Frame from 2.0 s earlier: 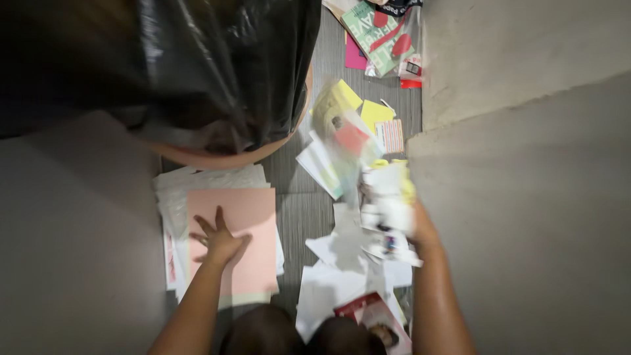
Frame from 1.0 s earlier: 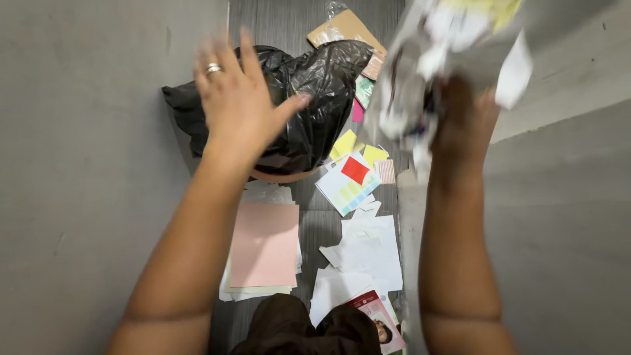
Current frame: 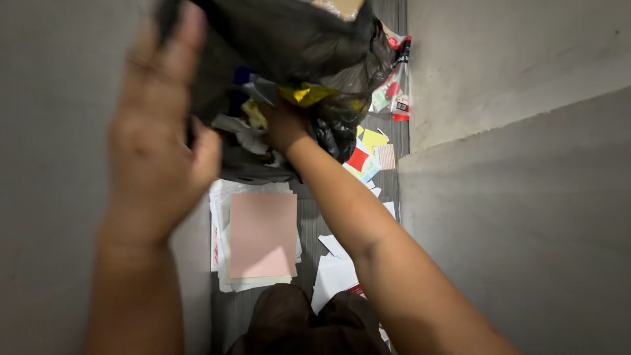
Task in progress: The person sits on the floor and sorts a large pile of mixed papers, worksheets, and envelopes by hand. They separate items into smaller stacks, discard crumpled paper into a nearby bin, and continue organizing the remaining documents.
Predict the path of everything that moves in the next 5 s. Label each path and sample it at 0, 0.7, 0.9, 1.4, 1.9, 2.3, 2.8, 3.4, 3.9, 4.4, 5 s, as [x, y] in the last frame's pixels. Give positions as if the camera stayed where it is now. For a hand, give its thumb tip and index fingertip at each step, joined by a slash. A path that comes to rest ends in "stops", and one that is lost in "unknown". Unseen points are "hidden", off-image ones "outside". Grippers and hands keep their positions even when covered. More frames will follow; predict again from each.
bundle of crumpled paper and clear plastic: [251, 118] [261, 133] stops
black trash bag: [276, 79] [258, 113] [229, 123] [240, 135] stops
white paper scraps: [333, 245] [333, 245] [333, 245] [343, 240] [333, 204] [319, 226] [312, 225] [318, 222] [311, 206] [330, 210] [346, 228]
plain white paper sheet: [387, 211] [387, 211] [387, 211] [387, 211] [387, 211] [387, 211] [380, 213] [372, 190] [355, 179] [364, 183] [402, 190]
red paper square: [357, 159] [357, 159] [357, 159] [357, 159] [357, 159] [357, 159] [357, 159] [357, 159] [373, 140] [342, 180] [376, 196]
sheet with green and blue chart: [365, 170] [365, 170] [365, 170] [365, 170] [365, 170] [365, 170] [365, 170] [365, 170] [365, 170] [365, 170] [412, 167]
left hand: [195, 121]/[187, 28] [191, 98]/[170, 47] [208, 141]/[187, 123] [349, 263]/[361, 246] [348, 195]/[348, 191] [340, 210]/[335, 204] [336, 203]/[337, 200] [339, 185]/[347, 185] [341, 185]/[340, 183] [356, 179]/[361, 183] [379, 200]/[376, 194]
right hand: [265, 130]/[255, 101] [277, 139]/[270, 114] [439, 139]/[439, 118] [366, 215]/[378, 199] [351, 228]/[367, 210] [346, 224]/[348, 210] [383, 215]/[390, 213] [371, 209]/[382, 201] [360, 154]/[378, 143] [362, 193]/[362, 189] [406, 188]/[412, 180]

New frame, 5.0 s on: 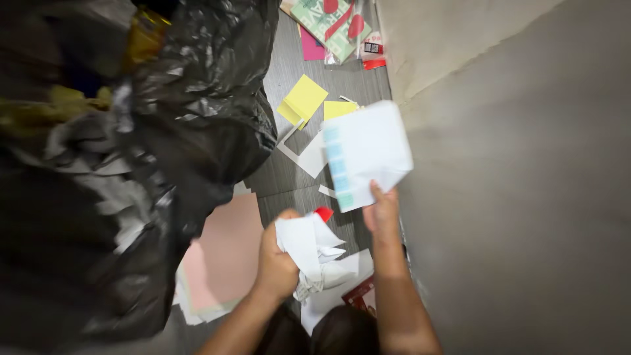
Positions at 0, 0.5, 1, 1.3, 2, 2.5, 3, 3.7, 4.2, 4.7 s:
black trash bag: [123, 148] [123, 148] [20, 100] [118, 85] [140, 123] [140, 123] [140, 123] [140, 123] [117, 64] outside
white paper scraps: [308, 254] [233, 302] [58, 79] hidden hidden hidden hidden hidden hidden hidden
red paper square: [323, 214] [170, 268] hidden hidden hidden hidden hidden [69, 38] [69, 38] hidden
sheet with green and blue chart: [367, 155] [225, 347] [79, 70] hidden hidden hidden hidden outside hidden hidden
yellow paper square: [303, 100] [303, 100] [303, 100] [303, 100] [303, 100] [319, 119] [316, 169] [158, 131] [89, 70] hidden
yellow paper square: [340, 109] [340, 109] [340, 109] [340, 109] [340, 109] [333, 115] [318, 167] [156, 152] [80, 78] hidden
small striped card: [356, 133] [356, 133] [356, 133] [356, 133] [355, 140] [341, 137] hidden hidden hidden hidden
white paper offcuts: [310, 156] [310, 156] [310, 156] [310, 156] [310, 156] [326, 151] [299, 170] hidden [11, 146] hidden
left hand: [309, 237]/[304, 229] [197, 341]/[189, 211] [93, 108]/[68, 85] [136, 112]/[136, 87] [307, 202]/[306, 153] [320, 168]/[324, 127] [303, 173]/[299, 167] [181, 150]/[136, 109] [124, 108]/[99, 71] outside
right hand: [368, 183]/[374, 169] [265, 235]/[265, 211] [98, 89]/[95, 62] [158, 159]/[129, 76] [327, 181]/[346, 138] [326, 172]/[327, 146] [326, 199]/[342, 183] [208, 141]/[170, 97] [212, 33]/outside outside/[463, 329]

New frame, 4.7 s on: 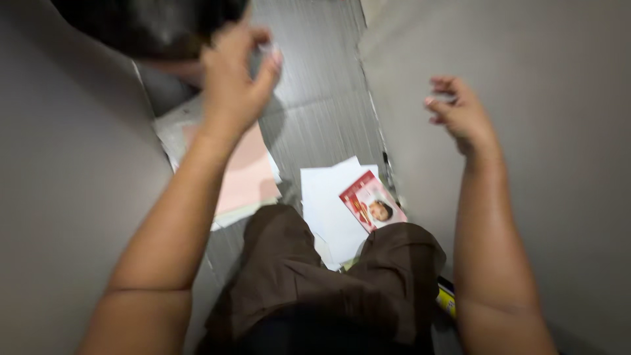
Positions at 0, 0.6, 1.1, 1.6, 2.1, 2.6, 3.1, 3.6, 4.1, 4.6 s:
colorful glossy catalog: [373, 203] [378, 191] [367, 176] [260, 122] [242, 121] [242, 121] [242, 121] [242, 121] [242, 121] hidden
sheets with teal labels: [330, 202] [330, 202] [330, 202] [349, 189] [324, 171] [306, 123] [262, 151] [286, 126] [282, 99] [207, 125]
white sheet with pencil drawing: hidden hidden hidden [370, 151] [370, 151] [370, 151] [332, 148] [334, 131] hidden hidden
left hand: [276, 56]/[264, 37] [341, 198]/[345, 191] [351, 186]/[359, 178] [219, 131]/[214, 119] [305, 171]/[285, 154] [292, 146]/[289, 137] [244, 164]/[237, 145] [253, 124]/[255, 119] [234, 75]/[233, 73] [180, 118]/[150, 108]
right hand: [425, 98]/[431, 76] [369, 207]/[372, 200] [375, 192]/[369, 186] [369, 192]/[391, 180] [343, 181]/[363, 171] [308, 168]/[313, 151] [358, 167]/[368, 160] [362, 145]/[366, 137] [368, 102]/[369, 93] [348, 167]/[357, 160]

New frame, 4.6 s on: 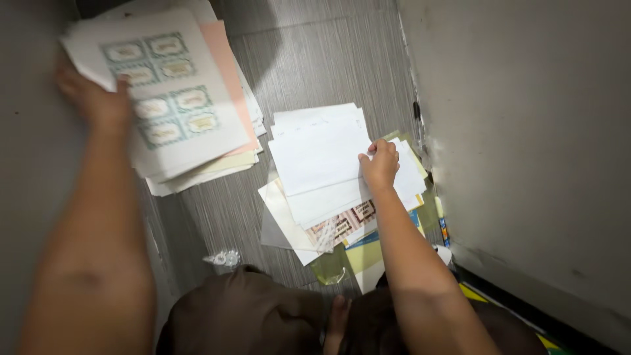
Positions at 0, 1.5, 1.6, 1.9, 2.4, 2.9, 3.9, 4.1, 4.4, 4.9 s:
stapled printed worksheet: [320, 148] [329, 137] [330, 137] [330, 151] [304, 152] [300, 143] [290, 133] [283, 132] [190, 108] [170, 102]
printed utility bill: [328, 204] [328, 204] [328, 204] [328, 204] [328, 204] hidden hidden hidden [321, 186] [319, 183]
left hand: [111, 79]/[56, 61] [279, 120]/[284, 121] [279, 117]/[283, 120] [282, 120]/[288, 120] [246, 102]/[254, 108] [253, 96]/[255, 92] [246, 119]/[235, 111] [241, 137]/[237, 112] [155, 115]/[140, 77] [227, 144]/[192, 91]
right hand: [358, 156]/[371, 147] [385, 125]/[387, 117] [387, 132]/[398, 121] [383, 140]/[394, 140] [378, 168]/[370, 161] [344, 130]/[351, 123] [330, 137]/[339, 115] [323, 131]/[334, 110] [340, 173]/[351, 160] [332, 196]/[346, 172]

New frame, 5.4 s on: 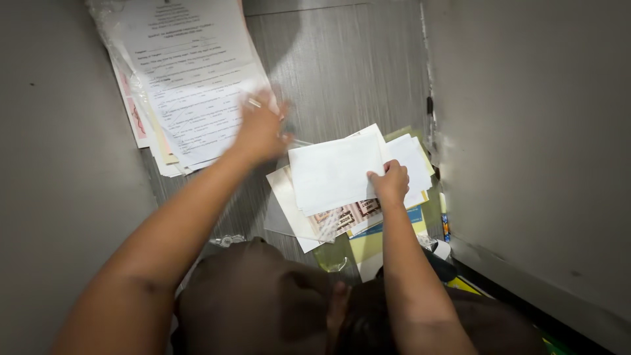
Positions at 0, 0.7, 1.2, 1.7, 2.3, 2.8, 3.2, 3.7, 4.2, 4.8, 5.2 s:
printed utility bill: [338, 174] [350, 151] [325, 127] [325, 122] [347, 127] [319, 136] [217, 76] [199, 73] [207, 76] stops
clear plastic sleeve: [296, 217] [296, 217] [296, 217] [296, 217] [296, 217] [296, 217] [296, 217] [326, 188] [326, 191] [346, 186] [332, 153]
brown striped label sheet: [340, 217] [340, 217] [340, 217] [340, 217] [340, 217] [340, 217] [340, 217] [340, 217] [340, 217] [365, 190] [402, 169]
left hand: [291, 142]/[290, 103] [318, 141]/[327, 128] [289, 136]/[290, 125] [280, 126]/[275, 110] [320, 142]/[314, 104] [247, 114]/[230, 73] [175, 67]/[119, 20] [249, 127]/[216, 62] [294, 172]/[288, 141] [309, 189]/[296, 147] [290, 153]/[290, 134]
right hand: [369, 176]/[386, 170] [389, 134]/[404, 128] [370, 147]/[384, 140] [348, 130]/[353, 121] [347, 129]/[345, 119] [360, 113]/[355, 101] [353, 131]/[370, 111] [345, 191]/[366, 176] [341, 192]/[364, 180] [390, 188]/[412, 187] [426, 166]/[449, 148]

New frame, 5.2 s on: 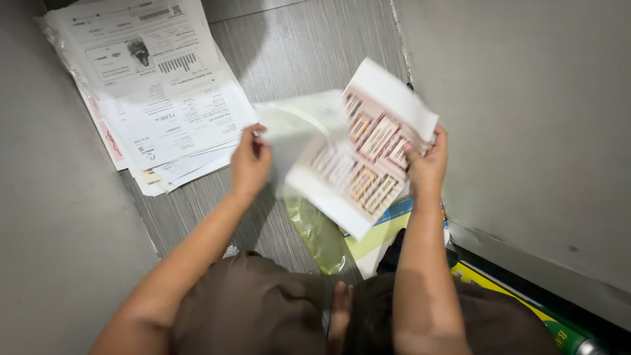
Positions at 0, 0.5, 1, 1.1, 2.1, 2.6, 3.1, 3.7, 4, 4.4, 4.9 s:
clear plastic sleeve: [301, 143] [276, 102] [341, 74] [296, 71] [144, 62] stops
brown striped label sheet: [363, 150] [400, 110] [368, 106] [307, 86] [167, 76] stops
stack of small worksheets with yellow envelope: [389, 156] [389, 156] [389, 156] [389, 156] [354, 146] [348, 140] [339, 125] [331, 125] [338, 126] [346, 131] [337, 131]
left hand: [265, 149]/[262, 130] [264, 98]/[260, 87] [286, 53]/[274, 34] [235, 54]/[210, 25] [306, 136]/[305, 116] [308, 143]/[313, 130] [306, 139]/[309, 120] [272, 123]/[274, 98] [292, 130]/[294, 102] [308, 136]/[307, 111] [309, 130]/[288, 120]
right hand: [404, 146]/[424, 125] [438, 115]/[469, 86] [407, 68]/[425, 24] [418, 76]/[416, 45] [376, 152]/[389, 143] [370, 156]/[387, 146] [329, 126]/[326, 114] [366, 173]/[402, 165] [367, 171]/[402, 164] [372, 162]/[388, 154] [379, 124]/[354, 121]

